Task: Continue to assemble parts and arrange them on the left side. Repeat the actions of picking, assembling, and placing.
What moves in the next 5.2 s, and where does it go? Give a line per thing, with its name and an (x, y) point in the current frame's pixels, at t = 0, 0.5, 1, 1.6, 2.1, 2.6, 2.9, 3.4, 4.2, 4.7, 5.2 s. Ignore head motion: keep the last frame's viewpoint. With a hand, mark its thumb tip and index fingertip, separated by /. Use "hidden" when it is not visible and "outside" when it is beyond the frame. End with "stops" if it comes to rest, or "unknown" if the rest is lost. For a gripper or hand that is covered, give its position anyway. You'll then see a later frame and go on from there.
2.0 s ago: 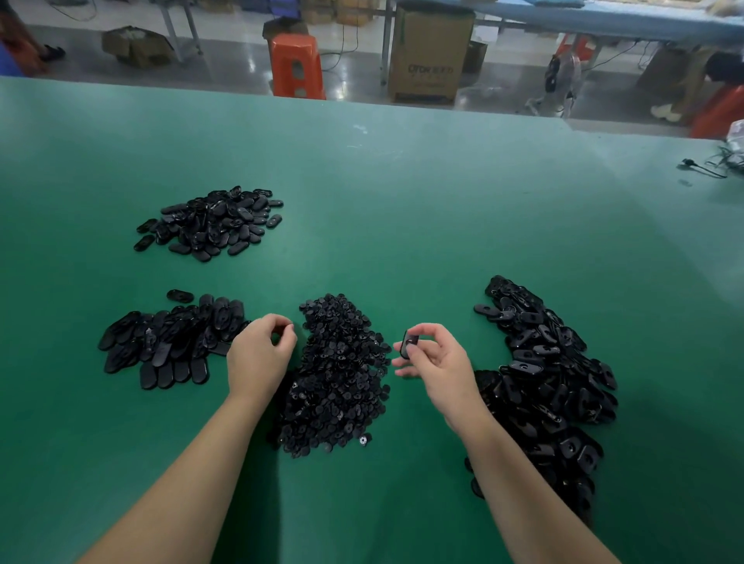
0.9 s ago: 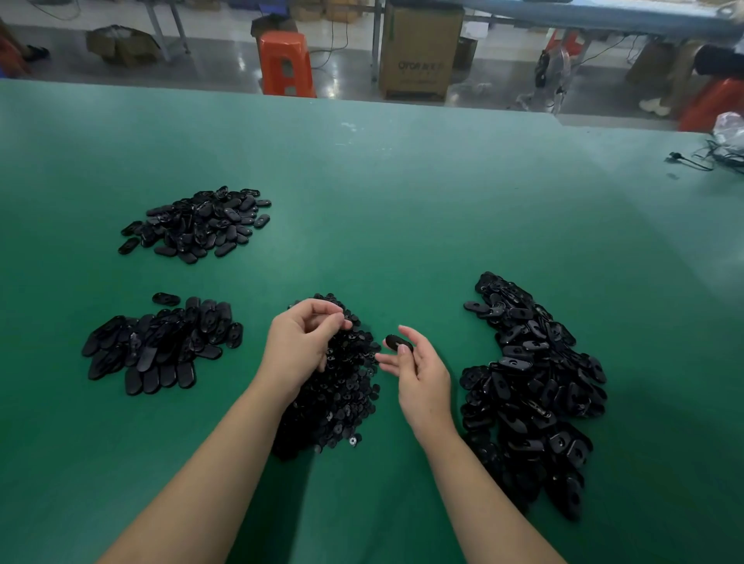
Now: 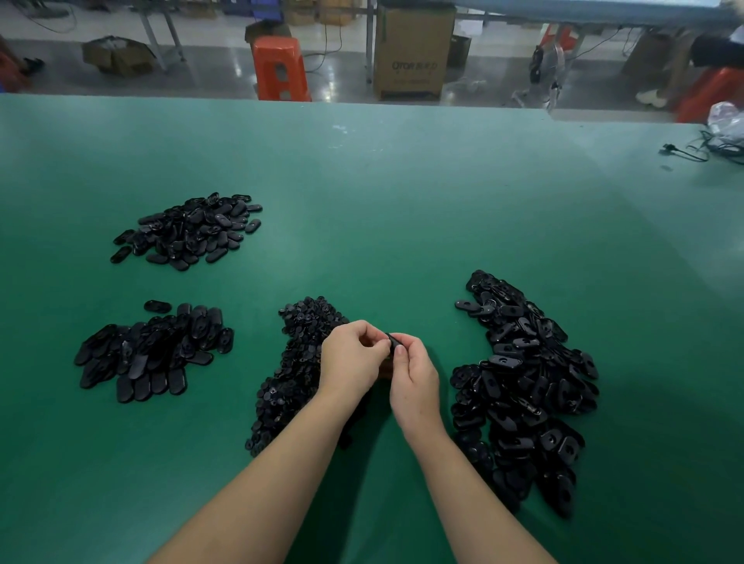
black oval plastic shell: (394, 342) (397, 344) (399, 346) (396, 348) (270, 314) hidden hidden hidden hidden hidden hidden
black oval plastic shell: hidden hidden hidden hidden hidden hidden hidden hidden (423, 324) (429, 340) (399, 320)
left hand: (384, 344)/(388, 345) (392, 347)/(387, 346) (390, 347)/(389, 350) (381, 346)/(382, 349) (270, 323)/(266, 327) (180, 324)/(177, 324) (264, 333)/(266, 331) (258, 331)/(263, 333) (260, 331)/(265, 346) (259, 333)/(264, 348) (263, 335)/(270, 336)
right hand: (399, 347)/(388, 339) (398, 348)/(389, 343) (399, 349)/(388, 345) (393, 349)/(386, 345) (388, 346)/(378, 345) (384, 348)/(373, 354) (382, 350)/(370, 356) (382, 343)/(377, 344) (427, 335)/(425, 316) (420, 341)/(434, 326) (403, 325)/(399, 312)

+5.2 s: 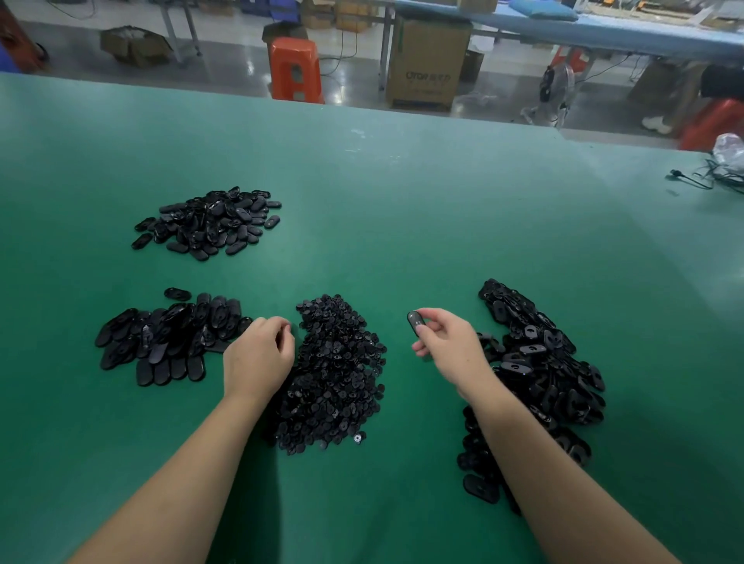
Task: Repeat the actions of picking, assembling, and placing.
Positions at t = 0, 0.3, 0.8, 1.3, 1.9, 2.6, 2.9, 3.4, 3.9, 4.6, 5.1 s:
black oval plastic shell: (416, 322) (398, 340) (397, 344) (400, 340) (418, 341) (417, 344) (415, 340) (413, 341) stops
small black round insert: hidden hidden (297, 334) (291, 334) (361, 316) (405, 344) hidden hidden hidden hidden hidden
left hand: (282, 329)/(287, 330) (282, 338)/(298, 323) (292, 334)/(295, 330) (286, 336)/(288, 335) (357, 321)/(361, 313) (398, 348)/(404, 345) (403, 347)/(407, 338) (398, 346)/(402, 343) (401, 343)/(403, 345) (411, 343)/(409, 340) (398, 346)/(403, 343)
right hand: (420, 327)/(416, 314) (399, 352)/(400, 333) (400, 356)/(399, 337) (407, 351)/(403, 331) (415, 344)/(413, 340) (420, 342)/(414, 337) (417, 346)/(411, 335) (414, 347)/(408, 335) (413, 347)/(408, 336) (415, 343)/(409, 336) (407, 347)/(401, 343)

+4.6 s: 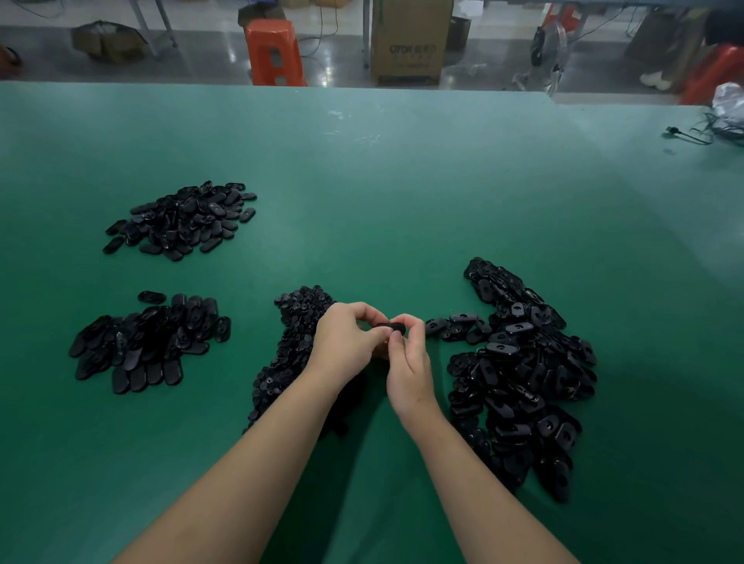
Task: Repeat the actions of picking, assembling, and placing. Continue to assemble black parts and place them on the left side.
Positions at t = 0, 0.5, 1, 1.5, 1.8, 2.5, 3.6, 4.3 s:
black oval plastic shell: hidden hidden hidden hidden hidden hidden (434, 328) (437, 313)
left hand: (390, 330)/(387, 327) (377, 335)/(382, 331) (377, 336)/(378, 337) (370, 332)/(376, 333) (318, 326)/(320, 326) (211, 323)/(209, 318) (269, 333)/(268, 337) (265, 332)/(263, 334)
right hand: (393, 331)/(386, 324) (387, 335)/(380, 331) (385, 335)/(380, 330) (384, 335)/(380, 329) (383, 332)/(381, 324) (379, 336)/(370, 338) (437, 330)/(432, 316) (422, 317)/(435, 313)

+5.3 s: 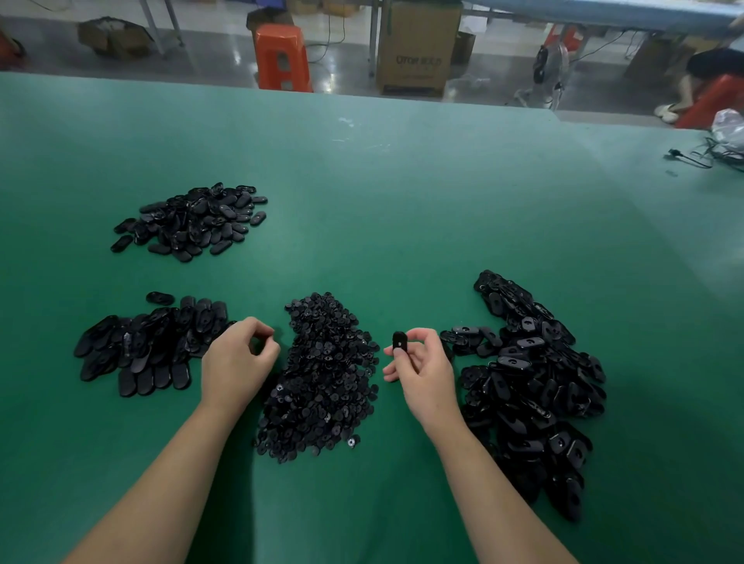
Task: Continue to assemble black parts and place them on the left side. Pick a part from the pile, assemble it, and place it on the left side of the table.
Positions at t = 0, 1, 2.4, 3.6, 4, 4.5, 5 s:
black oval plastic shell: (400, 343) (395, 342) (408, 344) (403, 346) (370, 336) (162, 326) hidden
small black round insert: (273, 336) (356, 328) hidden hidden hidden hidden hidden
left hand: (269, 342)/(271, 340) (352, 333)/(358, 327) (396, 340)/(397, 342) (384, 339)/(389, 341) (358, 330)/(357, 329) (162, 328)/(153, 334) (283, 328)/(287, 322)
right hand: (399, 349)/(402, 339) (405, 353)/(399, 331) (407, 346)/(401, 341) (401, 349)/(395, 344) (403, 342)/(399, 335) (396, 348)/(388, 350) (396, 348)/(385, 352)

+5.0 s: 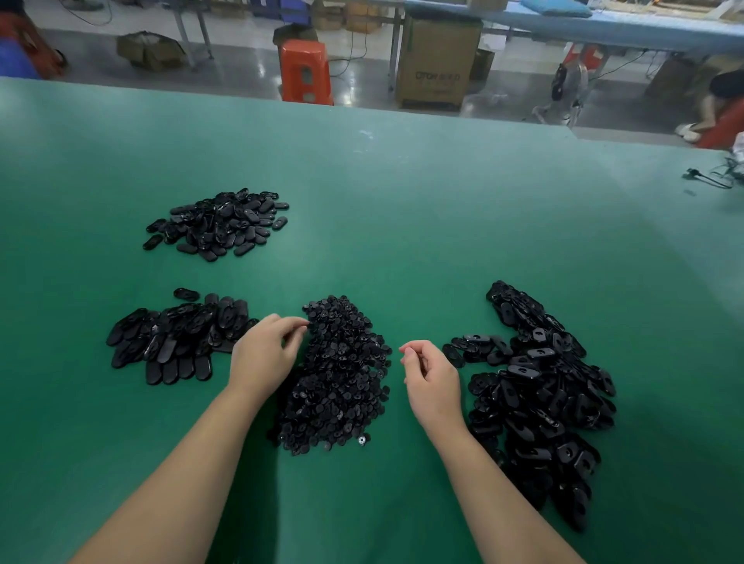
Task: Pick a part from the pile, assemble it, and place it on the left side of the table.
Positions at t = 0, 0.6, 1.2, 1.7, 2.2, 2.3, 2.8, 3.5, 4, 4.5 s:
black oval plastic shell: (453, 355) (437, 360) (421, 365) (412, 357) (405, 353) (411, 348) stops
small black round insert: hidden hidden (301, 325) (304, 330) (307, 330) (305, 329) (302, 321) (410, 352) hidden hidden
left hand: (301, 327)/(305, 322) (291, 319)/(299, 292) (293, 325)/(295, 323) (301, 330)/(303, 328) (303, 332)/(304, 334) (301, 330)/(303, 332) (299, 322)/(304, 321) (408, 355)/(408, 354) stops
right hand: (409, 351)/(398, 355) (423, 360)/(435, 343) (420, 366)/(423, 346) (412, 352)/(410, 352) (412, 353)/(402, 349) (410, 358)/(407, 346) (407, 353)/(409, 350) (426, 349)/(415, 354) stops

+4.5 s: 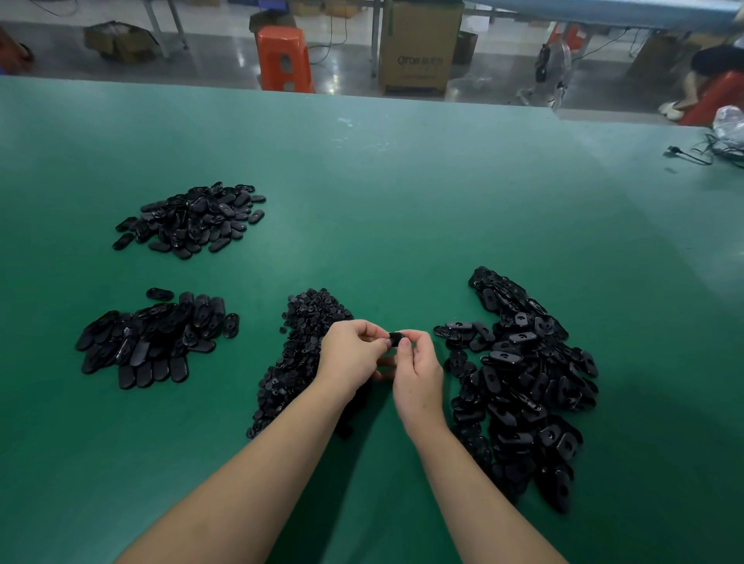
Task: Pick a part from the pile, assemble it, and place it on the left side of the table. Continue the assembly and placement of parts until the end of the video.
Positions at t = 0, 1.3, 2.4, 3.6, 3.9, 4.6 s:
left hand: (385, 342)/(387, 344) (387, 337)/(385, 340) (389, 344)/(387, 353) (181, 314)/(171, 318) (275, 325)/(283, 323) (270, 330)/(269, 333)
right hand: (403, 341)/(394, 340) (392, 347)/(389, 340) (396, 343)/(396, 341) (389, 343)/(380, 349) (389, 345)/(380, 351) (386, 343)/(376, 345)

